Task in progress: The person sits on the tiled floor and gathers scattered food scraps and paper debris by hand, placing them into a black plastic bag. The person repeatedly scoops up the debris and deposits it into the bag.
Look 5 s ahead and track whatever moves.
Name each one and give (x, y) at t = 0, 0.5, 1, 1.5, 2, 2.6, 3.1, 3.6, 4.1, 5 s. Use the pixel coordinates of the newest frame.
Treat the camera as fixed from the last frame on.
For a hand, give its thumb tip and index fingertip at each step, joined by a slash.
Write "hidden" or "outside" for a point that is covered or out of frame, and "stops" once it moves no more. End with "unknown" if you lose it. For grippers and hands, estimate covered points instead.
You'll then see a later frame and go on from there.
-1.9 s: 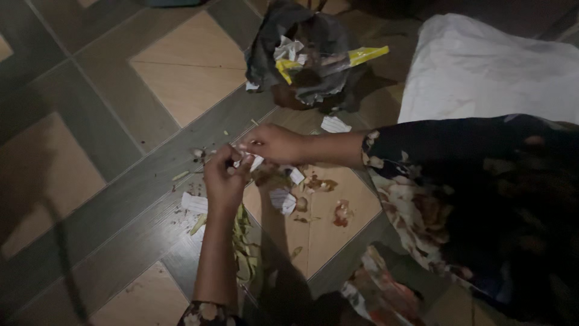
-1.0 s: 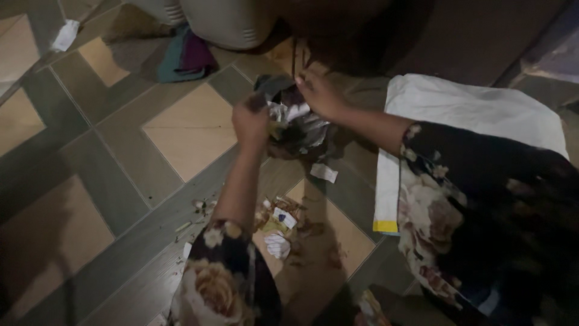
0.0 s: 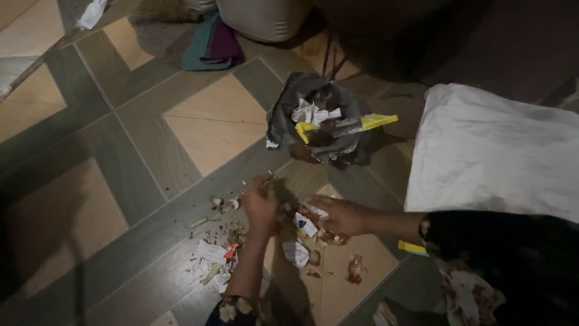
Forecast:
black plastic bag with yellow strip: (318, 120) (318, 120) (318, 120) (319, 118) (314, 112) (324, 124) (310, 127) stops
pile of vegetable peels and scraps: (228, 261) (228, 261) (228, 261) (228, 261) (228, 261) (228, 261) (228, 261) (228, 261) (222, 244) (197, 261)
flat lined paper scrap: (317, 211) (320, 211) (324, 212) (324, 212) (324, 212) (324, 212) (324, 212) (312, 203) (266, 204) (253, 203)
left hand: (272, 184)/(271, 178) (355, 186)/(354, 175) (349, 174)/(350, 148) (324, 144)/(331, 133) (319, 156)/(312, 145) (304, 128)/(316, 122) (209, 189)/(209, 173) (258, 196)/(245, 168) (257, 198)/(265, 180) (225, 222)/(217, 193)
right hand: (325, 221)/(316, 200) (361, 194)/(361, 186) (366, 187)/(363, 169) (351, 166)/(358, 145) (326, 152)/(328, 145) (330, 115)/(325, 114) (294, 177)/(289, 160) (298, 217)/(317, 196) (260, 233)/(273, 197) (271, 244)/(276, 217)

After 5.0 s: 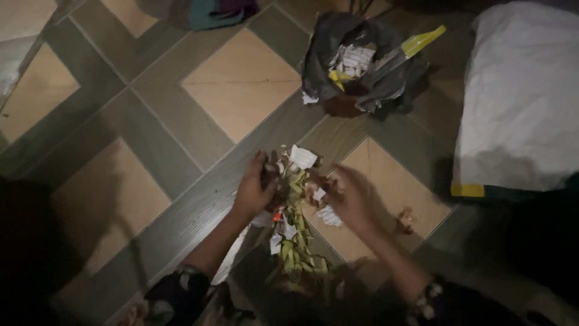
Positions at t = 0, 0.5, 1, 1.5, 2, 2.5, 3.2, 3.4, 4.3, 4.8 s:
pile of vegetable peels and scraps: (294, 217) (291, 234) (295, 231) (302, 241) (302, 240) (306, 241) (312, 233) (311, 235) (337, 291) (337, 291)
flat lined paper scrap: (303, 157) (305, 170) (295, 160) stops
crumpled lined paper scrap: (329, 216) (319, 207) (354, 208) (344, 213) (345, 212) (345, 214) (339, 199) (337, 204) (300, 159) hidden
left hand: (275, 180)/(263, 151) (299, 183)/(306, 166) (288, 163)/(294, 151) (316, 179)/(330, 158) (345, 204)/(362, 183) (323, 186)/(332, 170) (309, 171)/(301, 168) (308, 175)/(297, 174) (305, 171)/(304, 155) (371, 36)/(347, 22)
right hand: (329, 197)/(331, 169) (318, 216)/(313, 194) (356, 192)/(354, 180) (378, 182)/(375, 170) (363, 197)/(363, 177) (352, 207)/(346, 198) (352, 197)/(343, 182) (334, 189)/(335, 184) (307, 162)/(308, 152) (388, 25)/(373, 32)

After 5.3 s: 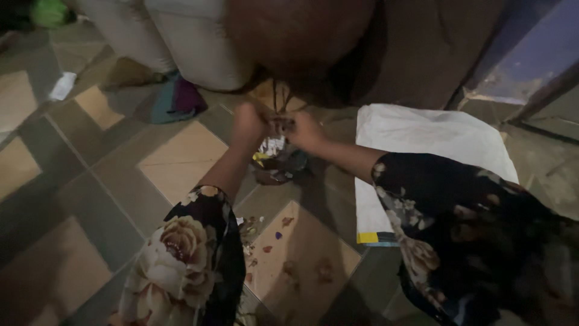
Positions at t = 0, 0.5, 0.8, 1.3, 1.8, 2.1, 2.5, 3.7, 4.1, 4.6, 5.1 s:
black plastic bag with yellow strip: (276, 152) (274, 150) (268, 144) (266, 141) (269, 146) (269, 147) (276, 148) (300, 196) (302, 180) (298, 163) (306, 170)
crumpled lined paper scrap: hidden hidden (271, 138) (275, 145) (278, 148) (280, 150) (284, 150) hidden hidden hidden hidden
left hand: (267, 123)/(267, 117) (249, 131)/(246, 127) (261, 146)/(260, 143) (278, 156)/(271, 156) (280, 159)/(272, 157) (282, 160)/(274, 161) (289, 166)/(277, 162) (344, 210)/(347, 202) (347, 209)/(347, 200) (347, 212)/(344, 202) (337, 213)/(333, 201)
right hand: (285, 130)/(284, 120) (290, 145)/(279, 128) (284, 150)/(273, 137) (283, 155)/(289, 154) (287, 160)/(291, 157) (285, 161)/(296, 161) (294, 163)/(303, 163) (337, 211)/(327, 201) (337, 212)/(327, 201) (337, 207)/(327, 197) (336, 199)/(326, 189)

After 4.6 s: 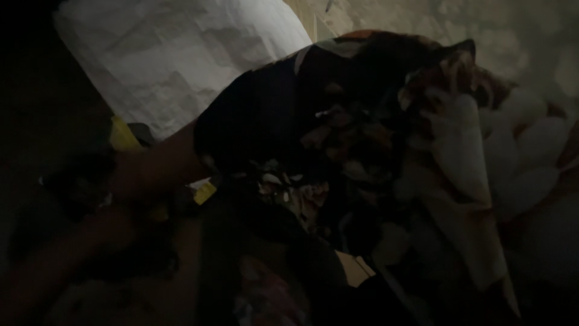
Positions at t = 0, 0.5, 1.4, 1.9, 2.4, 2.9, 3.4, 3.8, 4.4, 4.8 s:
black plastic bag with yellow strip: (90, 195) (111, 192) (72, 218) (39, 241) stops
flat lined paper scrap: hidden hidden (111, 301) (111, 301) (111, 301) (111, 301) (91, 319) (36, 322) stops
crumpled lined paper scrap: hidden hidden (84, 200) (54, 219) stops
left hand: (183, 202)/(176, 192) (174, 215)/(164, 202) outside outside outside outside outside outside outside outside
right hand: (174, 203)/(158, 200) (164, 197)/(147, 195) (127, 224)/(107, 225) outside outside outside outside outside/(102, 306) outside/(152, 301) outside/(113, 320)

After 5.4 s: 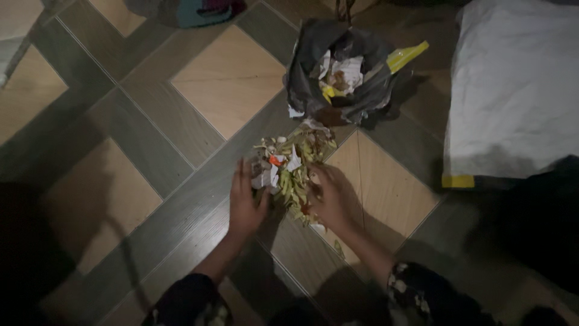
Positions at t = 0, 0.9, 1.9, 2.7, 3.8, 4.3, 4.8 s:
pile of vegetable peels and scraps: (294, 172) (296, 192) (294, 185) (303, 189) (284, 178) (281, 179) (286, 180)
flat lined paper scrap: (312, 125) (312, 125) (312, 125) (312, 125) (312, 125) (305, 127) (305, 155)
torn white paper strip: (261, 177) (272, 194) (272, 194) hidden (266, 159) (265, 156) (264, 153)
left hand: (270, 191)/(249, 161) (304, 167)/(317, 139) (278, 152)/(276, 145) (371, 8)/outside (253, 144)/(231, 143) (246, 155)/(231, 141) (261, 153)/(250, 143)
right hand: (307, 190)/(309, 162) (313, 174)/(311, 159) (299, 153)/(298, 140) (362, 11)/outside (306, 152)/(291, 132) (309, 148)/(305, 140) (306, 153)/(301, 142)

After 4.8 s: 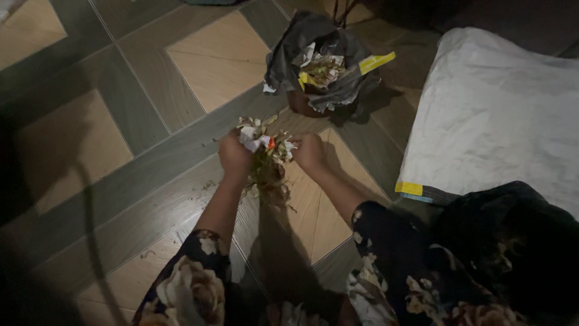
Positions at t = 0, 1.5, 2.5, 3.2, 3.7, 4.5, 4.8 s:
pile of vegetable peels and scraps: (265, 163) (271, 178) (271, 178) (262, 163) (266, 168) (259, 169) (259, 169)
flat lined paper scrap: (288, 148) (288, 130) (316, 65) (316, 65) (316, 65) (316, 65) hidden
torn white paper strip: (251, 139) (283, 125) hidden hidden hidden hidden hidden
left hand: (249, 143)/(240, 131) (288, 130)/(284, 125) (270, 55)/(264, 34) (257, 130)/(249, 123) (270, 138)/(270, 134) (274, 82)/(274, 75) (304, 10)/outside
right hand: (290, 149)/(288, 138) (288, 121)/(289, 122) (328, 30)/(333, 12) (286, 159)/(289, 135) (279, 147)/(277, 137) (281, 91)/(280, 81) (308, 24)/outside

